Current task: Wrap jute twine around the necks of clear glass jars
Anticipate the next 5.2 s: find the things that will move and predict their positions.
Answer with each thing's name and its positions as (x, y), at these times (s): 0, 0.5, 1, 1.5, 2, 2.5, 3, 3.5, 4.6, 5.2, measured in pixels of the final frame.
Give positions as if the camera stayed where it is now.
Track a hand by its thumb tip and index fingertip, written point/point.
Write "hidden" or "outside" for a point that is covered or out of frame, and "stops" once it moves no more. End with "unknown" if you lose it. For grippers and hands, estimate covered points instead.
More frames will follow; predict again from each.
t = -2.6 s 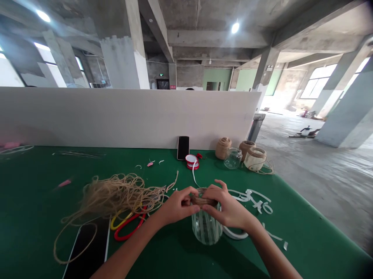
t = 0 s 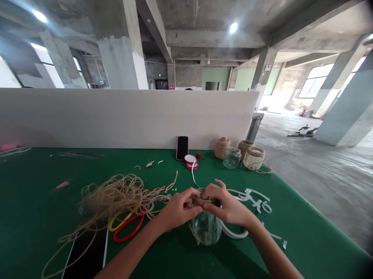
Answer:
left hand: (200, 209)/(201, 200) (192, 203)/(195, 190) (193, 201)/(196, 188) (200, 210)/(201, 198) (192, 201)/(194, 188) (193, 202)/(196, 192) (200, 209)/(202, 199) (191, 203)/(195, 190) (193, 206)/(199, 191) (204, 213)/(206, 200)
right hand: (204, 206)/(204, 206) (208, 200)/(209, 203) (210, 199)/(206, 201) (204, 204)/(208, 211) (209, 199)/(210, 203) (210, 202)/(209, 205) (207, 203)/(207, 206) (210, 200)/(207, 203) (214, 204)/(211, 207) (207, 205)/(210, 211)

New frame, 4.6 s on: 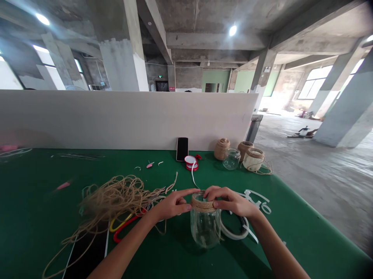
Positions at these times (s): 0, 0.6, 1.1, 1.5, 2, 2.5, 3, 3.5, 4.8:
left hand: (193, 206)/(199, 192) (204, 214)/(206, 200) (194, 205)/(198, 192) (190, 203)/(193, 188) (198, 212)/(200, 203) (192, 208)/(195, 192) (192, 206)/(195, 191) (202, 214)/(202, 204) (197, 213)/(197, 206)
right hand: (213, 205)/(211, 207) (207, 206)/(209, 211) (209, 201)/(211, 206) (210, 200)/(208, 206) (205, 207)/(210, 212) (208, 206)/(212, 212) (210, 206)/(207, 210) (205, 207)/(208, 211) (205, 204)/(207, 207)

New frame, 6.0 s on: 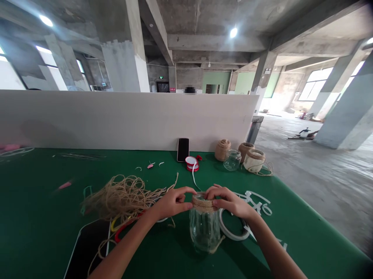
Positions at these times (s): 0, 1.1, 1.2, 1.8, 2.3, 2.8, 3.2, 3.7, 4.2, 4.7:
left hand: (193, 206)/(197, 196) (190, 203)/(193, 189) (190, 202)/(193, 190) (193, 205)/(197, 196) (198, 211)/(202, 198) (192, 204)/(195, 187) (192, 204)/(198, 191) (191, 203)/(195, 191) (196, 207)/(200, 195) (197, 212)/(201, 196)

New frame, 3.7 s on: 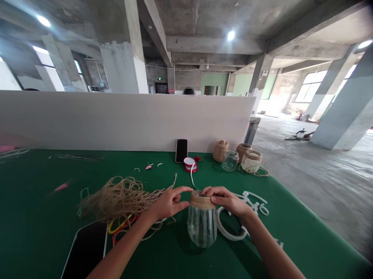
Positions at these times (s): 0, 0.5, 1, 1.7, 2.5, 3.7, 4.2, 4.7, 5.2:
clear ribbed glass jar: (202, 220) (205, 222) (209, 223) (205, 224) (208, 226) (203, 222) (205, 220) stops
left hand: (189, 203)/(193, 192) (194, 208)/(198, 196) (195, 212)/(199, 196) (195, 211)/(199, 198) (195, 212)/(201, 199) (198, 215)/(199, 202) (193, 208)/(197, 194) (195, 206)/(198, 194) (198, 209)/(199, 200)
right hand: (211, 199)/(208, 201) (207, 201)/(205, 204) (207, 204)/(206, 206) (207, 202)/(206, 207) (205, 206)/(206, 210) (202, 208)/(201, 210) (205, 204)/(207, 210) (206, 206)/(209, 212) (204, 203)/(205, 208)

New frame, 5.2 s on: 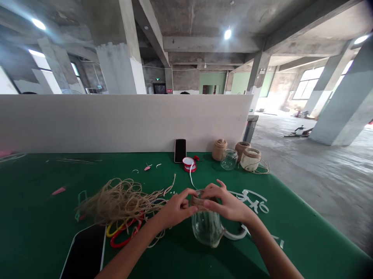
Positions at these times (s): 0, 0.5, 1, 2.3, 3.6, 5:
clear ribbed glass jar: (206, 221) (204, 218) (199, 221) (205, 223) (197, 220) (201, 226)
left hand: (197, 209)/(198, 200) (190, 203)/(191, 189) (191, 206)/(194, 194) (192, 207)/(197, 194) (188, 206)/(192, 192) (200, 215)/(200, 201)

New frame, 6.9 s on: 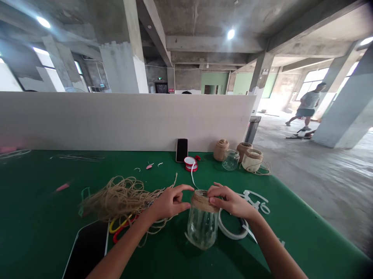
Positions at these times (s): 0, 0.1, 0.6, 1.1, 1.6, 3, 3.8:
left hand: (190, 206)/(194, 191) (189, 204)/(193, 190) (191, 202)/(195, 190) (202, 214)/(201, 198) (191, 204)/(192, 192) (194, 207)/(199, 196) (194, 206)/(196, 197)
right hand: (209, 200)/(211, 208) (209, 199)/(209, 207) (210, 201)/(208, 207) (202, 203)/(204, 211) (208, 200)/(211, 208) (209, 204)/(211, 211) (206, 209)/(207, 205)

